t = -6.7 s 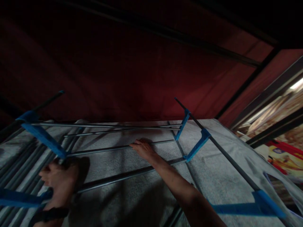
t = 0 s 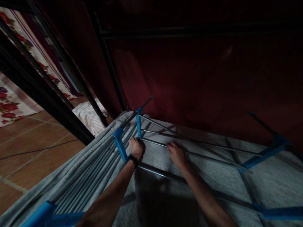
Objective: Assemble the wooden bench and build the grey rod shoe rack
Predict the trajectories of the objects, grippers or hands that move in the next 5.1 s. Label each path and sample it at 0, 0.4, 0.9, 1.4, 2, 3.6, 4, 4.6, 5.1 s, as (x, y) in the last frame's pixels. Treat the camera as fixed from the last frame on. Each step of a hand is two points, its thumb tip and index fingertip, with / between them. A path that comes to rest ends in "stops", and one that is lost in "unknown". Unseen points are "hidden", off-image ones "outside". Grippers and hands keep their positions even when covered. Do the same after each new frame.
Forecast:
grey rack side frame with blue brackets: (118, 134) (116, 134) (120, 133) (121, 133) (123, 130) (121, 153) stops
grey rack side frame with blue brackets: (294, 183) (294, 183) (294, 183) (294, 183) (294, 183) (294, 183) (294, 183) outside outside
grey metal rod: (188, 153) (189, 152) (186, 155) (185, 153) (179, 153) stops
grey metal rod: (192, 141) (192, 141) (192, 141) (192, 141) (192, 141) (180, 131) (176, 130) (175, 125) (170, 120)
left hand: (139, 142)/(139, 141) (139, 142)/(140, 141) (139, 143)/(139, 139) (139, 143)/(140, 140) (140, 142)/(139, 139) (226, 158)/(242, 157) (235, 160)/(242, 157) (251, 152)/(258, 148) (243, 136)/(249, 137)
right hand: (169, 149)/(165, 147) (169, 149)/(166, 146) (162, 146)/(162, 145) (161, 146)/(162, 146) (170, 164)/(168, 154) (241, 157)/(247, 159) (276, 176)/(264, 163) (272, 145)/(272, 144) (271, 144)/(268, 139)

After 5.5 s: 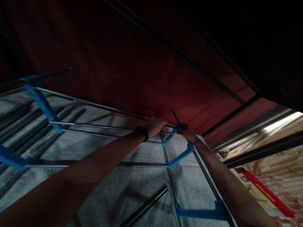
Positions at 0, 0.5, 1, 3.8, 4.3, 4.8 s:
grey metal rod: (109, 108) (110, 109) (109, 109) (120, 129) stops
right hand: (177, 128)/(177, 126) (176, 127)/(176, 126) (174, 126)/(176, 127) (183, 151)/(184, 154) (184, 149)/(186, 151) unknown

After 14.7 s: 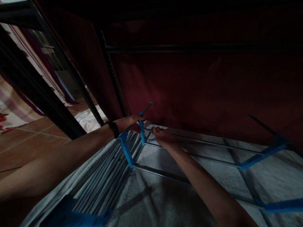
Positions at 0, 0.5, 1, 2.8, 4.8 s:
grey metal rod: (194, 142) (194, 142) (194, 142) (207, 155) (192, 128)
left hand: (147, 119)/(145, 124) (146, 118)/(145, 122) (148, 115)/(142, 120) (146, 113)/(145, 117) (145, 112)/(143, 108)
right hand: (155, 133)/(153, 132) (153, 132)/(154, 132) (172, 156)/(167, 152) (185, 147)/(183, 142) (186, 128)/(179, 122)

